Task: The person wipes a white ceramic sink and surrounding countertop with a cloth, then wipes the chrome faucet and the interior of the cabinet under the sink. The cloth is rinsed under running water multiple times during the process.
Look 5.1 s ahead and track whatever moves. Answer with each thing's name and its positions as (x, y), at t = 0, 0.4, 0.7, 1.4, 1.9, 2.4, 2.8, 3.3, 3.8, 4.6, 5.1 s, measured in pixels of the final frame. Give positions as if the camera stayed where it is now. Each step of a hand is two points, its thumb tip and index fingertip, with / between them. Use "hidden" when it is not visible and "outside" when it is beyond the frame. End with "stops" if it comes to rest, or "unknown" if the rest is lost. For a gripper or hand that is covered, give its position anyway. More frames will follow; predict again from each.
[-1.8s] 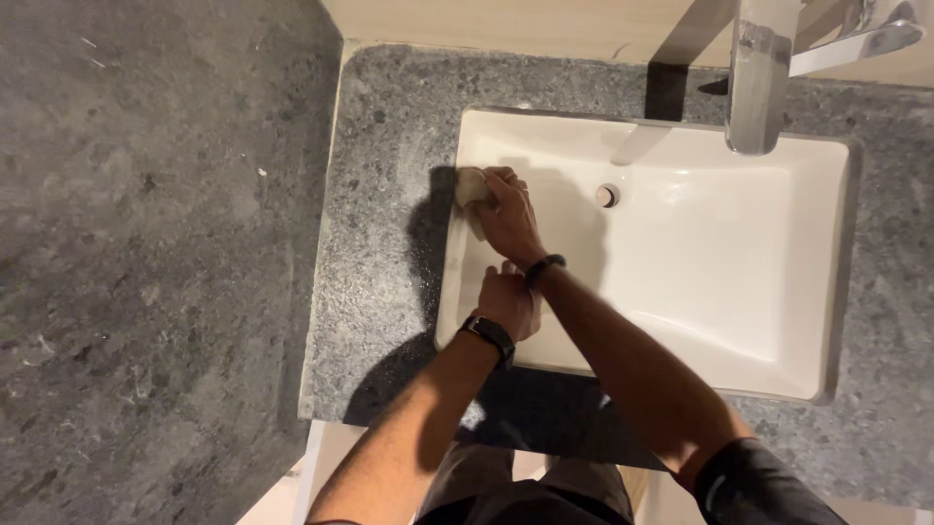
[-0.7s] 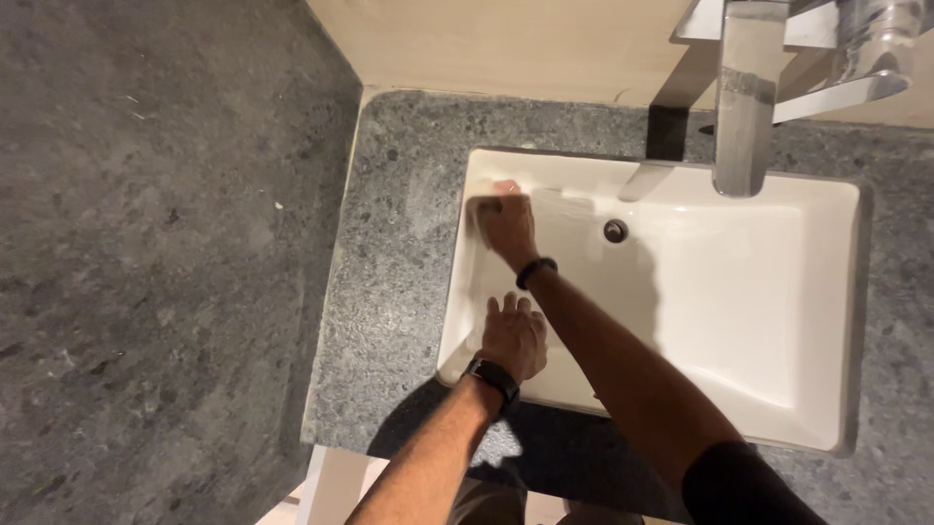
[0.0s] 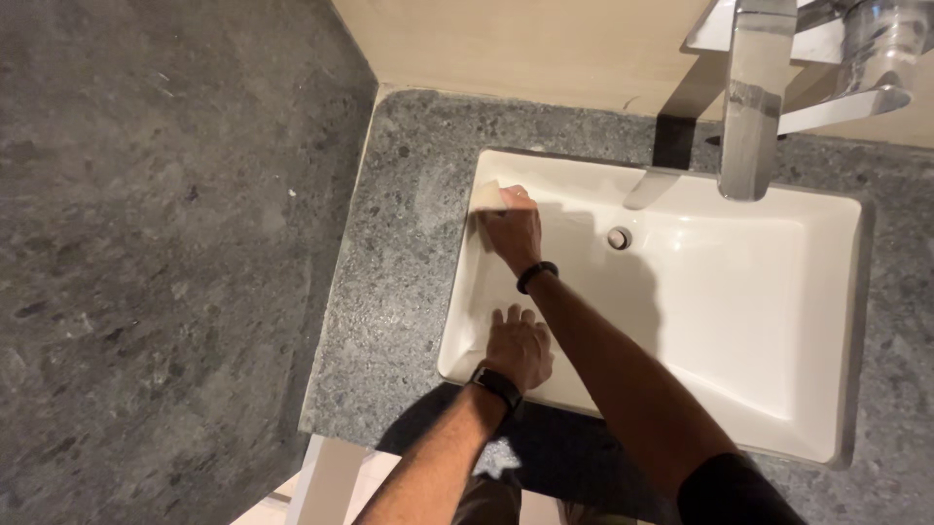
beige cloth: (487, 203) (502, 179) (495, 188) (497, 168) (496, 191) (485, 228) (494, 174) (497, 306) (682, 275) outside (793, 41)
left hand: (549, 351)/(533, 326) (539, 353)/(526, 338) (543, 355)/(529, 327) (542, 346)/(533, 322) (537, 348)/(527, 323) (535, 351)/(523, 336) (528, 342)/(523, 322) (549, 343)/(543, 332) (686, 342)/(661, 324) (726, 37)/outside (749, 57)/(784, 3)
right hand: (483, 210)/(488, 201) (493, 176)/(519, 168) (490, 198)/(492, 195) (490, 176)/(509, 167) (490, 202)/(496, 183) (494, 239)/(500, 219) (490, 179)/(502, 167) (509, 314)/(491, 304) (722, 310)/(699, 261) (823, 15)/outside (799, 47)/(811, 22)

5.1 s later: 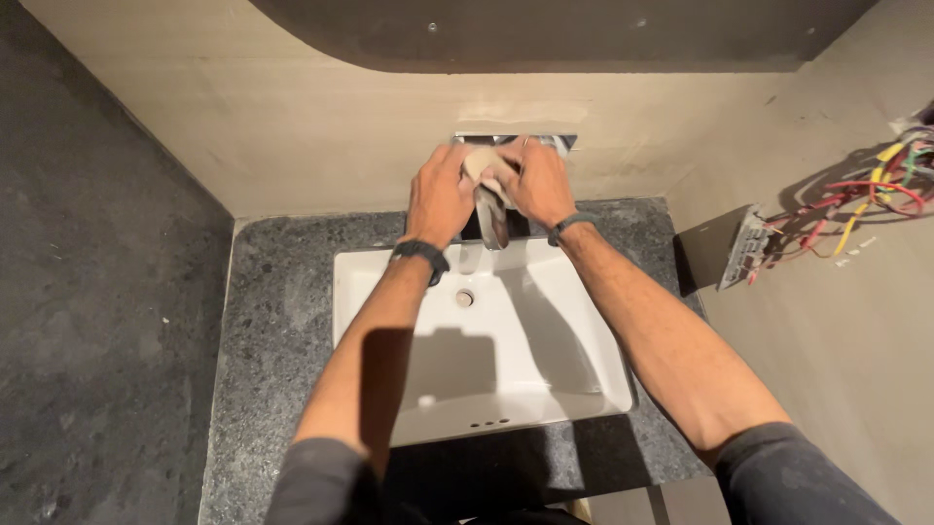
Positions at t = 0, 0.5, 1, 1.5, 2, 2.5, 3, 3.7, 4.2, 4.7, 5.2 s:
beige cloth: (486, 166) (500, 227) (452, 126) (621, 138) (548, 139) (509, 221) (541, 194) (559, 173) (554, 218) (529, 136) (577, 151)
chrome faucet lever handle: (539, 184) (539, 184) (539, 184) (539, 184) (539, 184) (539, 184) (534, 187) (527, 191) (535, 190) (520, 188) (540, 190)
left hand: (468, 176)/(472, 150) (485, 273)/(484, 234) (458, 169)/(449, 129) (608, 172)/(619, 135) (541, 169)/(541, 131) (523, 181)/(528, 145) (499, 182)/(524, 149) (498, 182)/(518, 140) (501, 186)/(520, 143) (486, 186)/(488, 124) (513, 201)/(516, 154)
right hand: (490, 169)/(493, 156) (520, 244)/(524, 226) (473, 159)/(464, 145) (630, 159)/(636, 152) (569, 158)/(565, 138) (502, 227)/(507, 217) (528, 224)/(540, 200) (558, 205)/(577, 179) (546, 244)/(567, 232) (524, 168)/(515, 160) (594, 151)/(589, 134)

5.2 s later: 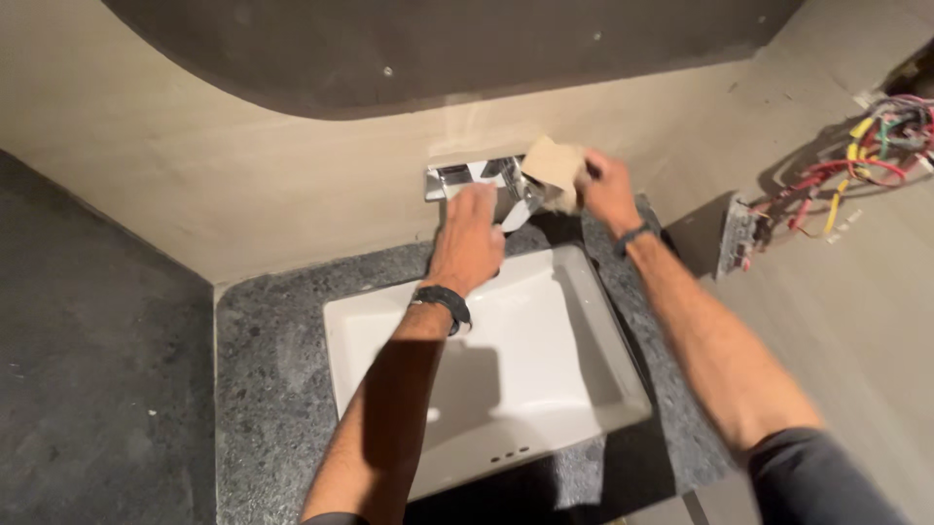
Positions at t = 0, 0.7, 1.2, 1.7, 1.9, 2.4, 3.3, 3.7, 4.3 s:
beige cloth: (553, 168) (555, 190) (516, 178) (547, 220) (524, 220) (549, 225) (468, 314) (341, 316) (356, 353)
chrome faucet lever handle: (520, 210) (520, 210) (533, 212) (524, 201) (529, 193) (524, 208) stops
left hand: (498, 229)/(493, 182) (522, 245)/(499, 188) (521, 249)/(506, 223) (514, 245)/(505, 216) (507, 248)/(503, 211) (477, 269)/(473, 233) (423, 278)/(458, 242) (314, 323)/(325, 307) (302, 334)/(305, 316)
right hand: (570, 165)/(562, 149) (562, 201)/(565, 181) (533, 180)/(520, 168) (559, 233)/(567, 224) (526, 251)/(531, 230) (550, 248)/(561, 230) (484, 321)/(477, 297) (339, 325)/(350, 306) (348, 353)/(356, 353)

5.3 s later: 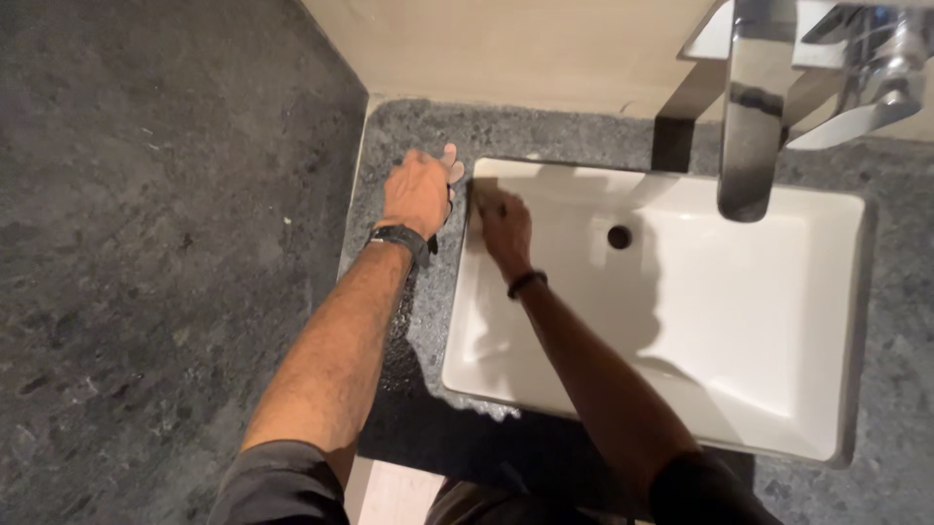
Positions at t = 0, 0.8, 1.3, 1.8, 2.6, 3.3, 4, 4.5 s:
beige cloth: (489, 198) (478, 247) (492, 212) (483, 216) (512, 214) (492, 200) (735, 262) (547, 283)
left hand: (447, 191)/(453, 165) (452, 185)/(455, 174) (457, 172)/(452, 173) (453, 172)/(452, 177) (456, 178)/(456, 176) (452, 179)/(453, 181) (455, 169)/(453, 189) (453, 165)/(450, 190)
right hand: (484, 206)/(486, 206) (479, 240)/(479, 236) (486, 194)/(497, 185) (485, 197)/(493, 197) (530, 194)/(548, 203) (496, 205)/(487, 193) (729, 279)/(736, 249) (569, 305)/(545, 307)

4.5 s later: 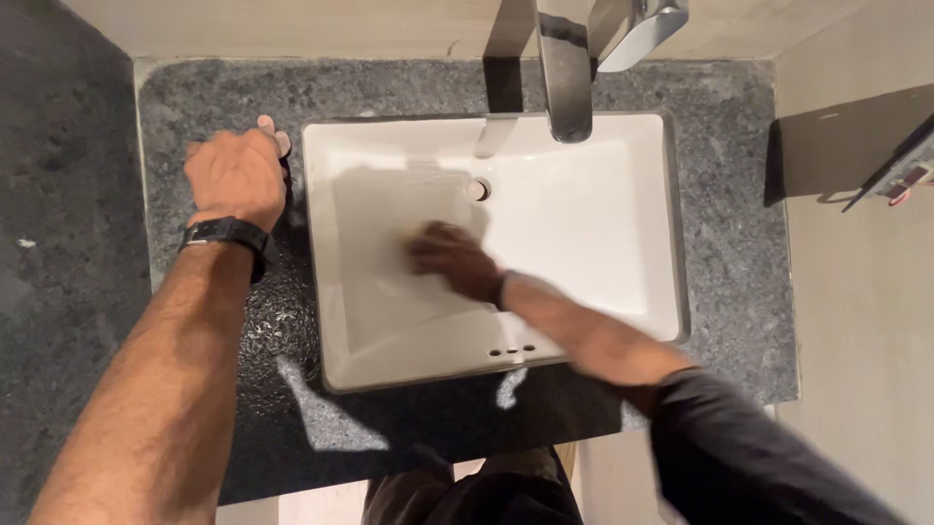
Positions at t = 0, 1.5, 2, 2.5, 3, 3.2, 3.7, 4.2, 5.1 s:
beige cloth: (416, 246) (410, 286) (492, 287) (571, 288) (612, 254) (590, 250) (575, 231) (558, 211) (401, 176)
left hand: (270, 131)/(277, 162) (396, 288)/(392, 269) (423, 296)/(419, 281) (562, 320)/(557, 285) (604, 259)/(606, 251) (581, 241)/(583, 240) (382, 274)/(378, 280) (516, 293)/(504, 277) (398, 207)/(386, 171)
right hand: (443, 263)/(420, 271) (393, 287)/(400, 278) (433, 307)/(435, 303) (578, 309)/(580, 299) (594, 280)/(623, 257) (572, 261)/(596, 242) (389, 294)/(388, 283) (556, 225)/(544, 209) (401, 186)/(394, 177)

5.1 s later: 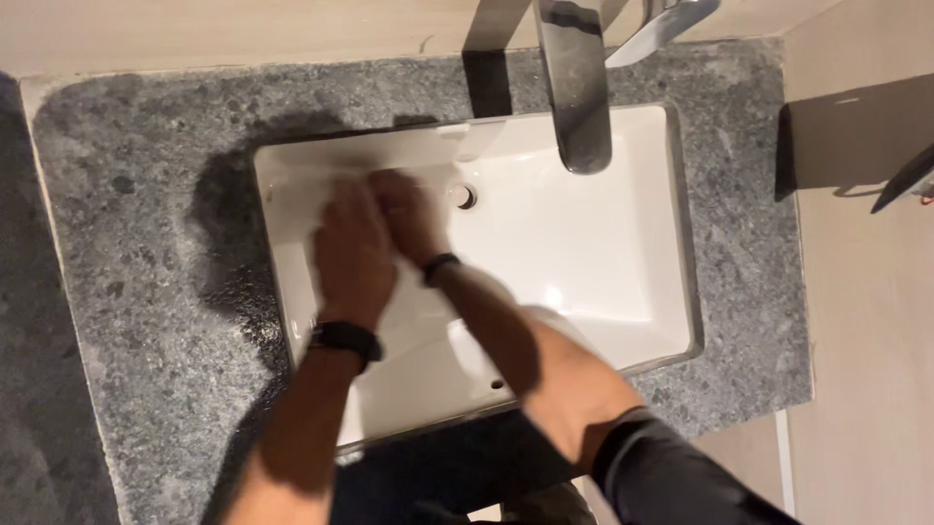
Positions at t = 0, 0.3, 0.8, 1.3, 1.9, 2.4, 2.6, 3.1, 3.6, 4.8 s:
beige cloth: (376, 187) (388, 191) (631, 238) (663, 349) (546, 306) (387, 367) (384, 373) (377, 391) (368, 410) (529, 295)
left hand: (376, 224)/(359, 185) (400, 277)/(384, 221) (610, 259)/(626, 226) (666, 325)/(673, 309) (549, 320)/(537, 308) (383, 369)/(372, 363) (371, 371)/(370, 370) (365, 233)/(359, 225) (364, 408)/(363, 382) (523, 345)/(507, 308)
right hand: (377, 198)/(369, 188) (397, 223)/(403, 222) (633, 263)/(639, 258) (687, 348)/(683, 311) (550, 308)/(547, 300) (386, 393)/(388, 364) (376, 380)/(371, 352) (370, 230)/(375, 220) (381, 390)/(386, 373) (539, 320)/(524, 301)

